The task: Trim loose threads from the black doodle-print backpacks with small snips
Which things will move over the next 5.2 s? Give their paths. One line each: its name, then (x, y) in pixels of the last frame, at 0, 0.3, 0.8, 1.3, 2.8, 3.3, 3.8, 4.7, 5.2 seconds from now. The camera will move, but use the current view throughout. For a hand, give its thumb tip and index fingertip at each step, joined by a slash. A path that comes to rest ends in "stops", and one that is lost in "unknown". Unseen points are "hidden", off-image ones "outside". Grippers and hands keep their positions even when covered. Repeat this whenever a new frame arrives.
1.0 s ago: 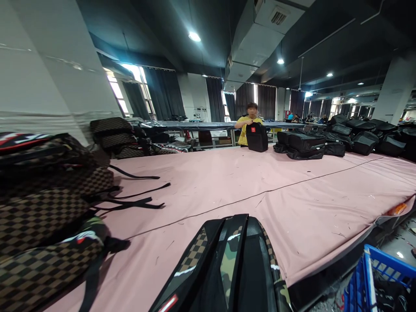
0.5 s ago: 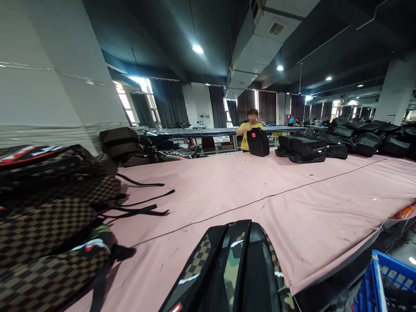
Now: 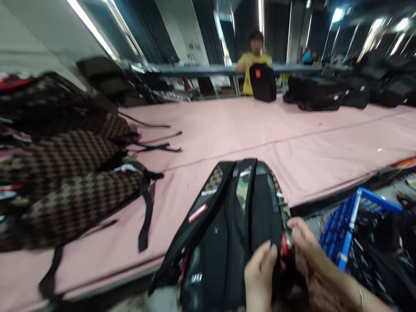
brown checkered and camo shark backpack: (231, 238) (235, 232) (239, 229) (240, 236) (245, 236) (242, 225) (214, 190) (178, 239) (187, 219)
small red thread snips: hidden (298, 238) (294, 239) (306, 248) (294, 224) (286, 220) (276, 215) (276, 206) (277, 197)
left hand: (277, 248)/(278, 247) (270, 246)/(269, 238) (274, 252)/(270, 240) (243, 261)/(251, 255) (183, 242)/(186, 238) (194, 244)/(201, 238) (122, 175)/(146, 170) (191, 170)/(190, 162) (191, 148)/(190, 151)
right hand: (290, 233)/(286, 234) (291, 243)/(289, 235) (286, 243)/(282, 242) (300, 236)/(298, 236) (293, 212)/(290, 212) unknown

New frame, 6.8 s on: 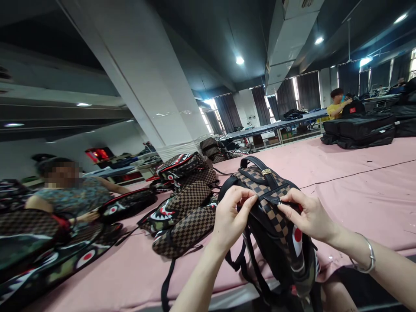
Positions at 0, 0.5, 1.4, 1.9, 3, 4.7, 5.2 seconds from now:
brown checkered and camo shark backpack: (273, 227) (273, 228) (266, 228) (260, 222) (262, 236) hidden hidden
small red thread snips: (292, 205) (287, 204) (297, 205) (301, 192) (286, 195) hidden hidden
left hand: (255, 197)/(255, 202) (255, 195)/(255, 202) (225, 203)/(230, 210) (260, 227)/(264, 214) (235, 195)/(237, 203) unknown
right hand: (282, 207)/(282, 205) (281, 208)/(283, 206) (291, 203)/(293, 198) (286, 190)/(290, 187) (278, 196)/(276, 195) unknown

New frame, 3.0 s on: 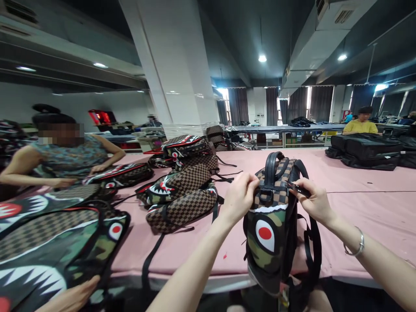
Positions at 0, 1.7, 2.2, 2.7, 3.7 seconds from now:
brown checkered and camo shark backpack: (274, 224) hidden hidden (276, 213) (293, 234)
small red thread snips: (302, 192) hidden hidden hidden (289, 277)

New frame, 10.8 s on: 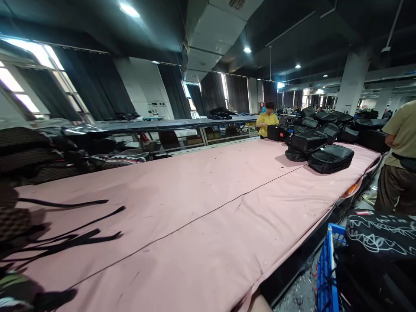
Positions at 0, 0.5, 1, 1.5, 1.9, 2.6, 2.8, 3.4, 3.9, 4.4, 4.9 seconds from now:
black doodle-print backpack: hidden (270, 210) (270, 210) (216, 299) outside (226, 302) (227, 299) (225, 299) (231, 294) (227, 298) (232, 292)
small red thread snips: hidden hidden (266, 254) (292, 276) (301, 287) outside (318, 311) (306, 298) outside outside (314, 281)

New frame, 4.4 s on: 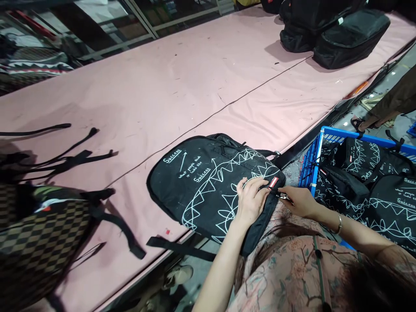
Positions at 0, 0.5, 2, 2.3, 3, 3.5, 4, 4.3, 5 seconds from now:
small red thread snips: (285, 197) (300, 169) (288, 169) (288, 169) (286, 169) (278, 175) (283, 172) (284, 175) (281, 175)
left hand: (266, 192)/(269, 191) (277, 209)/(280, 203) (267, 211)/(259, 192) (267, 211)/(259, 192) (268, 211)/(259, 192) (268, 211)/(259, 192) (261, 217)/(255, 197) (252, 227)/(249, 204) (254, 226)/(250, 205)
right hand: (282, 200)/(278, 192) (294, 173)/(291, 168) (283, 173)/(281, 173) (283, 173)/(281, 174) (282, 173)/(279, 174) (279, 178)/(275, 180) (279, 178)/(276, 178) (282, 180)/(280, 181) (279, 181)/(278, 182)

